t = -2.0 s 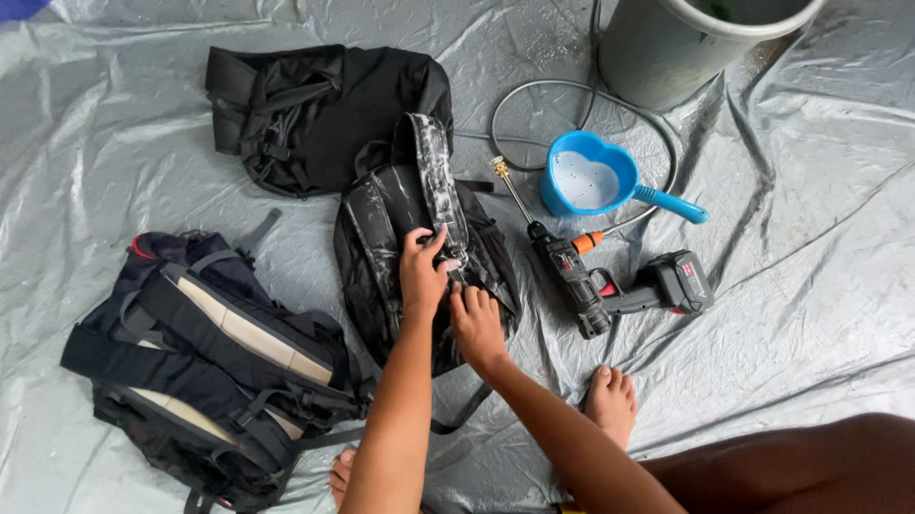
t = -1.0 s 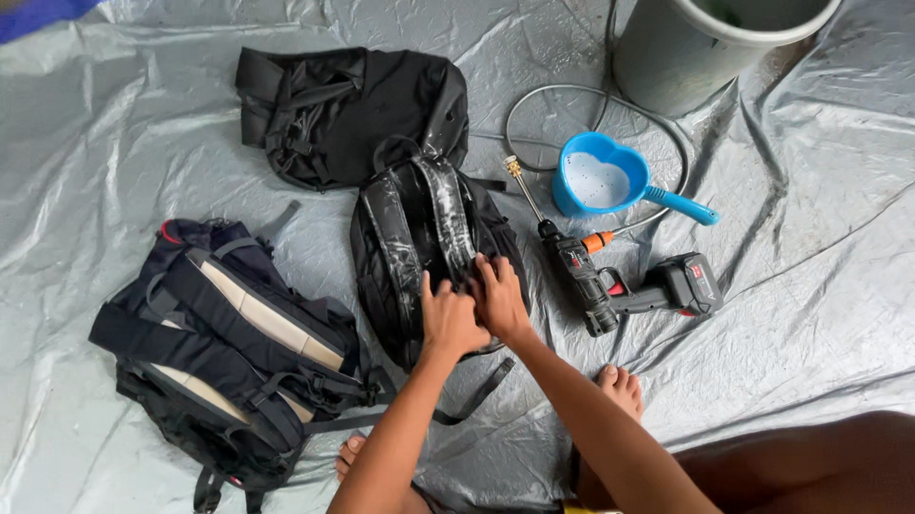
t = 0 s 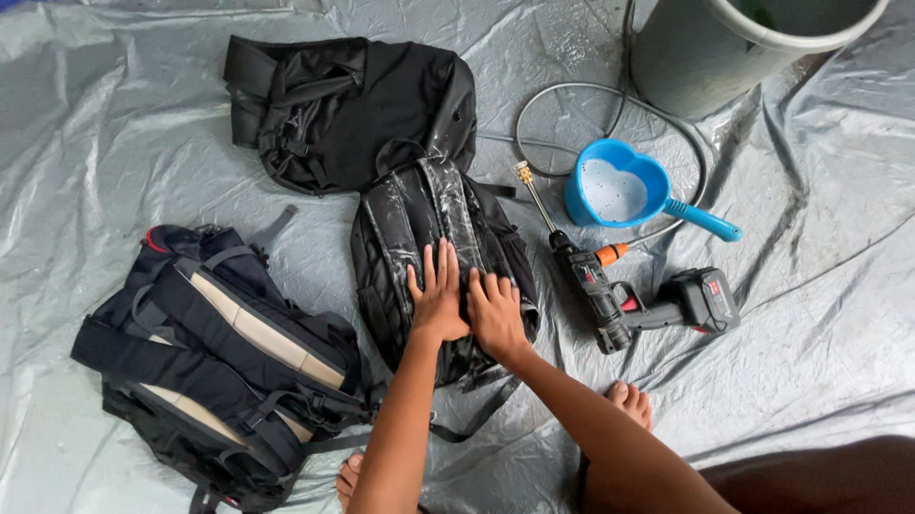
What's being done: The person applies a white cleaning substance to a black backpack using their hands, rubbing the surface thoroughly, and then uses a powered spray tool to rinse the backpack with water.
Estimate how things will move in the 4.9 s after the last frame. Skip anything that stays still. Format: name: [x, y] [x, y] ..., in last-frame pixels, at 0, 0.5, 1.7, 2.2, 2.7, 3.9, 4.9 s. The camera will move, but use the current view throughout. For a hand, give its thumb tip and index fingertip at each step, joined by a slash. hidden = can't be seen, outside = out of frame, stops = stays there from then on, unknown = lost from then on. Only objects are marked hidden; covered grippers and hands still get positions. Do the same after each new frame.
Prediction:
small dark scrub brush: [490, 291] [456, 198] [492, 294] [492, 283] [489, 219] [499, 285] [478, 263]
left hand: [470, 326]/[450, 245] [478, 331]/[455, 252] [458, 318]/[453, 245] [471, 327]/[452, 243] [483, 325]/[453, 246] [460, 321]/[452, 240] [408, 298]/[413, 258]
right hand: [467, 295]/[472, 271] [434, 205]/[439, 181] [468, 295]/[474, 275] [472, 287]/[477, 264] [475, 221]/[480, 205] [477, 289]/[484, 267] [470, 264]/[458, 250]

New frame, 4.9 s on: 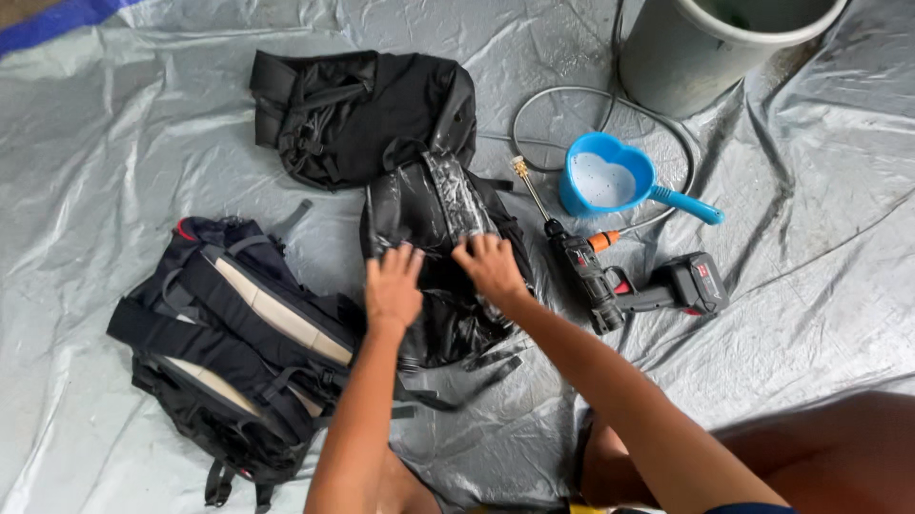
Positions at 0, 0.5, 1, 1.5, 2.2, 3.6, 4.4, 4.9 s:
small dark scrub brush: [479, 253] [448, 275] [521, 211] [505, 230] [584, 172] [503, 299] [511, 301] [473, 268]
left hand: [414, 287]/[420, 251] [399, 291]/[396, 249] [409, 292]/[395, 260] [464, 330]/[432, 255] [570, 231]/[573, 185] [464, 299]/[440, 263] [466, 293]/[445, 260] [454, 295]/[431, 264]
right hand: [472, 255]/[460, 241] [438, 295]/[423, 267] [517, 215]/[514, 200] [489, 244]/[488, 212] [575, 188]/[591, 158] [482, 307]/[482, 280] [492, 312]/[487, 290] [453, 285]/[450, 256]

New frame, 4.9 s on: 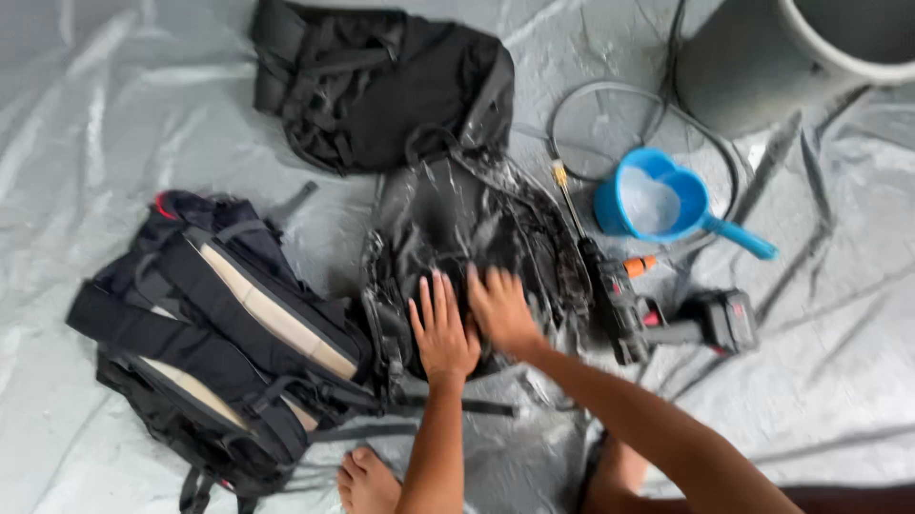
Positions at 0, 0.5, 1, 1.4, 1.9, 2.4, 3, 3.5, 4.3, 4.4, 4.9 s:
small dark scrub brush: [493, 283] [468, 183] [495, 206] [472, 264] [412, 199] [403, 188] [433, 177] [424, 197] [416, 228] [452, 207] [414, 242]
left hand: [472, 312]/[450, 276] [474, 306]/[450, 274] [472, 309]/[450, 273] [469, 311]/[453, 277] [471, 312]/[452, 280] [471, 311]/[455, 276] [472, 313]/[457, 275] [468, 318]/[455, 291] [472, 315]/[457, 285] [469, 307]/[455, 273] [464, 320]/[456, 296]
right hand: [469, 298]/[469, 266] [447, 189]/[450, 164] [476, 211]/[474, 188] [450, 278]/[445, 253] [390, 212]/[391, 196] [383, 209]/[381, 196] [414, 187]/[409, 172] [405, 200]/[412, 185] [394, 238]/[394, 220] [430, 196]/[442, 209] [390, 254]/[389, 231]

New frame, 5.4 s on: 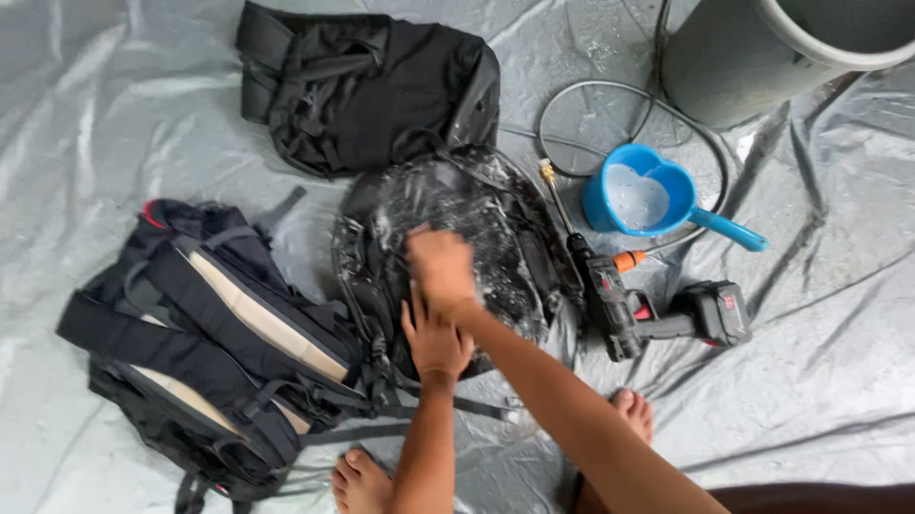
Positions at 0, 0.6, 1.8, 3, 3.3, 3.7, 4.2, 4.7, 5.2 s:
small dark scrub brush: [436, 246] [482, 256] [493, 238] [505, 314] [491, 250] [501, 335] [470, 313] [430, 252] [421, 277]
left hand: [460, 318]/[450, 284] [462, 307]/[429, 272] [459, 368]/[442, 269] [459, 361]/[440, 265] [460, 367]/[439, 267] [458, 359]/[439, 263] [441, 362]/[415, 272] [430, 367]/[386, 278] [414, 369]/[387, 277]
right hand: [407, 249]/[414, 248] [460, 277]/[457, 256] [480, 260]/[473, 237] [495, 329]/[482, 313] [476, 272]/[470, 245] [487, 351]/[475, 336] [458, 333]/[445, 308] [419, 274]/[409, 246] [412, 295]/[396, 280]

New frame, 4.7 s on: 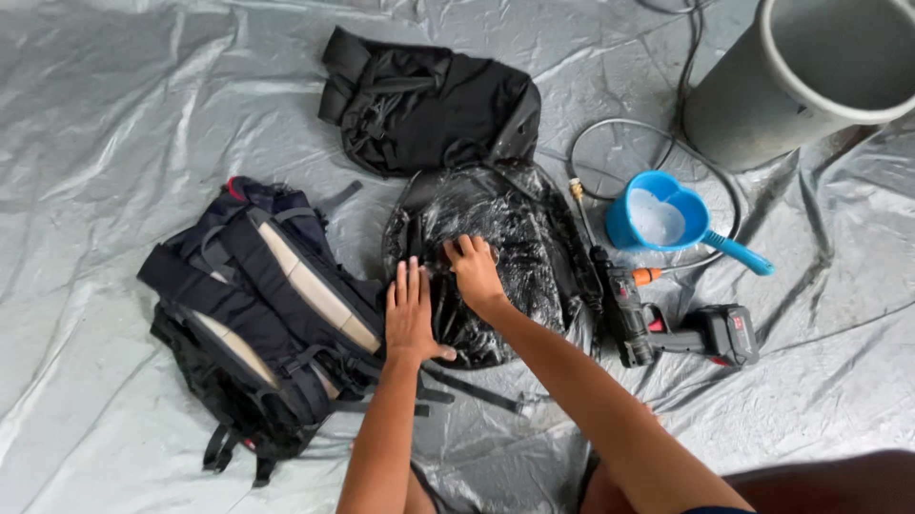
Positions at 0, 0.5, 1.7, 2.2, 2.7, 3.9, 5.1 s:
small dark scrub brush: [465, 253] [454, 273] [467, 337] [458, 282] [451, 254] [454, 267] [459, 312]
left hand: [454, 355]/[425, 268] [438, 356]/[425, 269] stops
right hand: [452, 272]/[447, 245] [444, 289]/[432, 274] [459, 359]/[446, 339] [446, 294]/[437, 281] [440, 271]/[432, 249] [441, 272]/[429, 242] [449, 319]/[440, 291]

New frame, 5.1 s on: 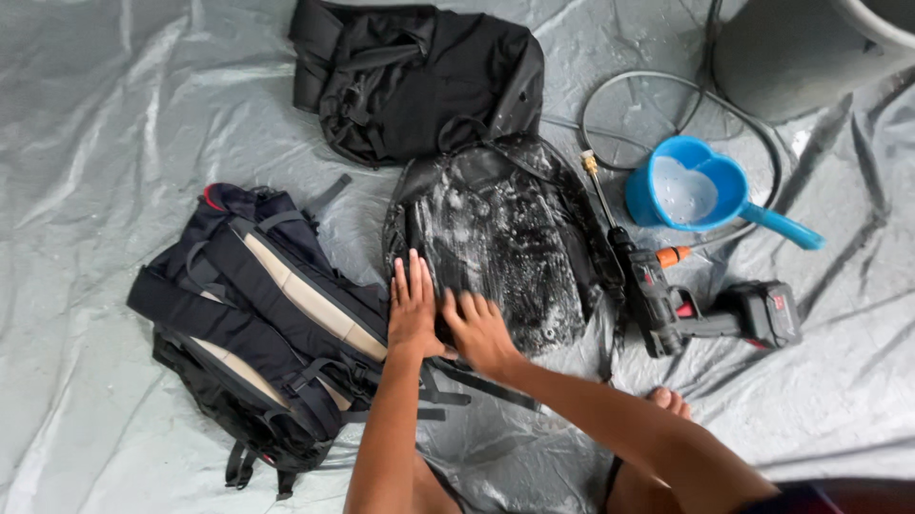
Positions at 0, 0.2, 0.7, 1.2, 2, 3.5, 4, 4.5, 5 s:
small dark scrub brush: [467, 313] [469, 263] [536, 182] [476, 235] [488, 225] [519, 163] [528, 257] [545, 301] [514, 198]
right hand: [457, 321]/[444, 292] [464, 266]/[444, 246] [517, 185]/[529, 164] [463, 236]/[461, 221] [482, 227]/[478, 207] [510, 169]/[502, 149] [517, 269]/[503, 254] [541, 314]/[522, 298] [515, 220]/[504, 197]

